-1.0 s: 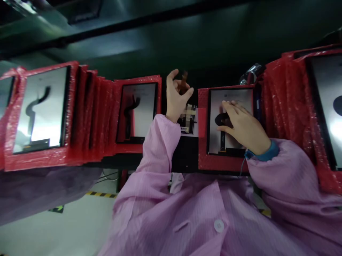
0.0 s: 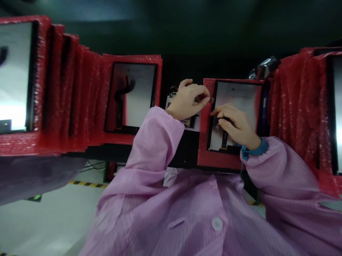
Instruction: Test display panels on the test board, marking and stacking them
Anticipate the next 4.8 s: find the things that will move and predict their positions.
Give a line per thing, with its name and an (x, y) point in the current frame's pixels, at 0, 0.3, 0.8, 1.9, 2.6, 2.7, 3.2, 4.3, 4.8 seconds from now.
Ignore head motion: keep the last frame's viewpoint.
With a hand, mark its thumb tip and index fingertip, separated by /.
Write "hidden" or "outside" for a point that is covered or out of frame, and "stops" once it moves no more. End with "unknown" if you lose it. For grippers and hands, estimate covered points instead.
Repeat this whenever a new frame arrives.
orange test board flex cable: (204, 97) (206, 99) hidden hidden hidden hidden (197, 97) stops
left hand: (205, 97)/(207, 101) (207, 102)/(208, 106) (210, 105)/(210, 109) (214, 106)/(211, 109) (218, 105)/(211, 108) (217, 108)/(211, 110) (186, 111)/(191, 106) (203, 134)/(204, 122) (215, 146)/(216, 131)
right hand: (218, 119)/(221, 124) (222, 111)/(222, 119) (219, 108)/(214, 112) (217, 108)/(215, 115) (216, 110)/(216, 116) (216, 110)/(216, 116) (239, 101)/(229, 99) (250, 149)/(254, 137) (256, 153)/(260, 138)

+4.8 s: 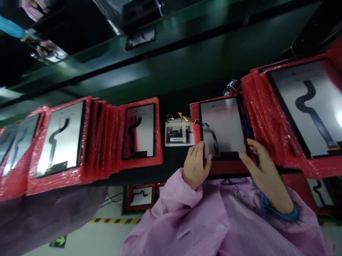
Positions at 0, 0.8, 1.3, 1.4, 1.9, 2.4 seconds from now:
display panel with black ribbon cable: (223, 128) (183, 129) (183, 125) (186, 121) (200, 121) (200, 121)
left hand: (209, 154)/(207, 141) (173, 125)/(177, 112) (167, 128)/(169, 117) (167, 129)/(174, 122) (170, 131)/(186, 124) (170, 133)/(183, 124)
right hand: (242, 153)/(247, 140) (193, 156)/(195, 136) (198, 150)/(197, 134) (198, 150)/(197, 132) (190, 150)/(207, 105) (198, 137)/(195, 126)

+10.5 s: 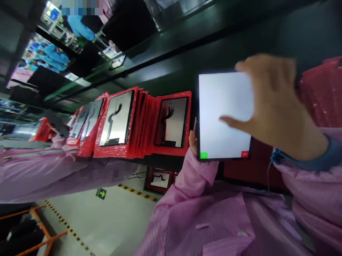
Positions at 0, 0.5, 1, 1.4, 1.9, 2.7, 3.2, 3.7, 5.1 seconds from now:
display panel with black ribbon cable: (226, 115) (230, 117) (235, 120) (252, 125) (251, 135) (262, 137) (271, 133) (257, 132) (257, 132)
orange test board flex cable: hidden hidden hidden (220, 101) (220, 101) (220, 101) (220, 101) (220, 101) (215, 114)
right hand: (219, 114)/(234, 67) (234, 119)/(224, 109) (262, 107)/(255, 84) (274, 109)/(246, 98) (279, 111)/(248, 96) (280, 115)/(263, 95) (302, 133)/(299, 115) (246, 122)/(242, 119) (226, 128)/(226, 134)

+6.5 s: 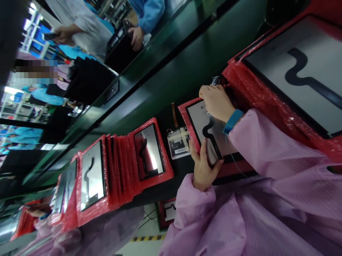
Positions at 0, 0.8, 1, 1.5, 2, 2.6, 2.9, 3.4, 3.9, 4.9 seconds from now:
display panel with black ribbon cable: (213, 130) (204, 134) (161, 140) (148, 149) (144, 150) stops
red bubble-wrap sleeve: (212, 137) (203, 140) (163, 145) (149, 153) (144, 153) stops
orange test board flex cable: (175, 114) (175, 114) (175, 114) (175, 114) (175, 114) (175, 114) (175, 114) (175, 114) (175, 114) (165, 127)
display panel on red bubble wrap: (304, 74) (304, 74) (304, 74) (304, 74) (304, 74) (328, 78) (305, 108) (216, 131) (216, 130) (215, 126)
left hand: (221, 158)/(205, 140) (191, 157)/(180, 149) (156, 162)/(150, 160) (137, 169)/(131, 168) (179, 167)/(172, 161) (246, 151)/(248, 144) (284, 130)/(272, 121) (207, 148)/(204, 143) (200, 149)/(198, 142) (167, 118)/(170, 119)
right hand: (206, 96)/(200, 98) (206, 90)/(202, 89) (203, 96)/(198, 92) (199, 109)/(196, 108) (202, 129)/(193, 123) (292, 156)/(297, 134) (268, 176)/(261, 167) (248, 165)/(249, 147) (244, 160)/(240, 141) (207, 137)/(201, 116)

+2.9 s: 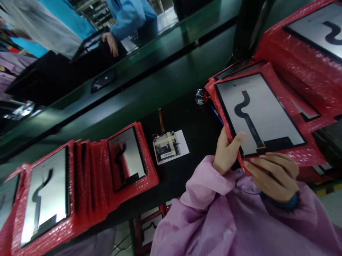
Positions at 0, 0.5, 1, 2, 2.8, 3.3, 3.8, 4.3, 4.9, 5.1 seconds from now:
orange test board flex cable: (161, 120) (161, 120) (161, 120) (152, 131) (167, 124) (163, 126) (162, 126) (163, 127) (169, 131) (169, 134)
display panel on red bubble wrap: (258, 115) (201, 133) (200, 133) (199, 130) stops
left hand: (247, 130)/(240, 125) (193, 149)/(190, 145) (187, 151)/(184, 145) (155, 122)/(158, 124) (170, 123)/(165, 118) (166, 123)/(170, 124) (168, 123)/(168, 125) (167, 123)/(168, 127) (170, 126)/(169, 131) (173, 131)/(174, 136)
right hand: (241, 167)/(235, 160) (226, 162)/(226, 145) (223, 157)/(220, 142) (192, 140)/(187, 122) (190, 141)/(185, 122) (190, 141)/(184, 122) (189, 141)/(183, 124) (192, 138)/(186, 124) (186, 126)/(178, 127) (180, 135)/(185, 142)

